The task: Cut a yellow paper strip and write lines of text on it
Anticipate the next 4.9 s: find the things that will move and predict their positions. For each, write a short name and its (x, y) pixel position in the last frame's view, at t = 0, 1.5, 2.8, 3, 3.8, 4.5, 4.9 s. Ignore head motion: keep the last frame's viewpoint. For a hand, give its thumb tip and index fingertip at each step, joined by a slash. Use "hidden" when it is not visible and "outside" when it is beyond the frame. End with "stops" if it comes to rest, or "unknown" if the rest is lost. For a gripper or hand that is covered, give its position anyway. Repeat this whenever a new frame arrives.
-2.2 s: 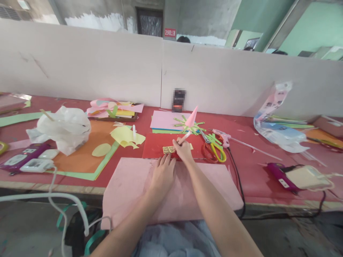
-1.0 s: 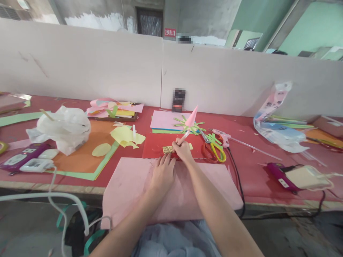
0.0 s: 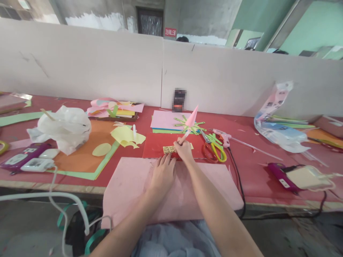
white marker pen: (184, 138) (192, 138) (191, 140) (189, 140) stops
left hand: (173, 166)/(176, 160) (169, 146)/(169, 145) (167, 145)/(171, 144) stops
right hand: (176, 142)/(179, 147) (183, 137)/(183, 143) (179, 139)/(182, 146) (178, 139)/(181, 147) (177, 142)/(180, 149) stops

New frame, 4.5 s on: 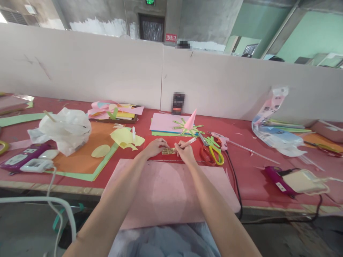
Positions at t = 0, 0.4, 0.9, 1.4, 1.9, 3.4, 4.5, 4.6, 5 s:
white marker pen: (186, 143) (186, 144) (187, 143) (187, 143) (187, 142) (197, 144) (196, 145) (196, 144) (193, 146)
right hand: (176, 144)/(179, 150) (176, 145)/(179, 151) (177, 145)/(180, 150) (177, 144)/(181, 150) (177, 145)/(181, 150) (188, 138)/(186, 144) (187, 138)/(185, 144) (187, 138)/(185, 144) (180, 140)/(180, 145)

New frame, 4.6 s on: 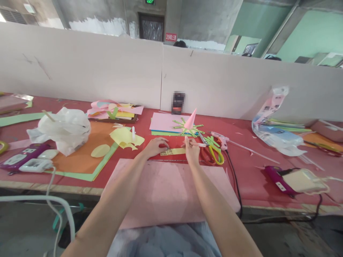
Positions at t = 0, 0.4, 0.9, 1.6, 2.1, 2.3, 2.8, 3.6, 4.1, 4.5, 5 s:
white marker pen: (196, 144) (192, 146) (190, 143) stops
right hand: (187, 138)/(185, 144) (180, 140)/(180, 144) (180, 138)/(181, 147) (177, 141)/(181, 148) (178, 142)/(181, 148) (178, 142)/(181, 148) (178, 143)/(181, 148) (179, 143)/(182, 148) stops

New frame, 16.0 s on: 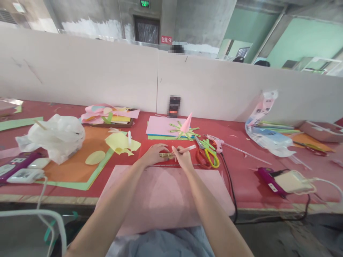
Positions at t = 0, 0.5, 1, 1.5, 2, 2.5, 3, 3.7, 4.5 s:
left hand: (168, 158)/(169, 152) (162, 154)/(168, 153) stops

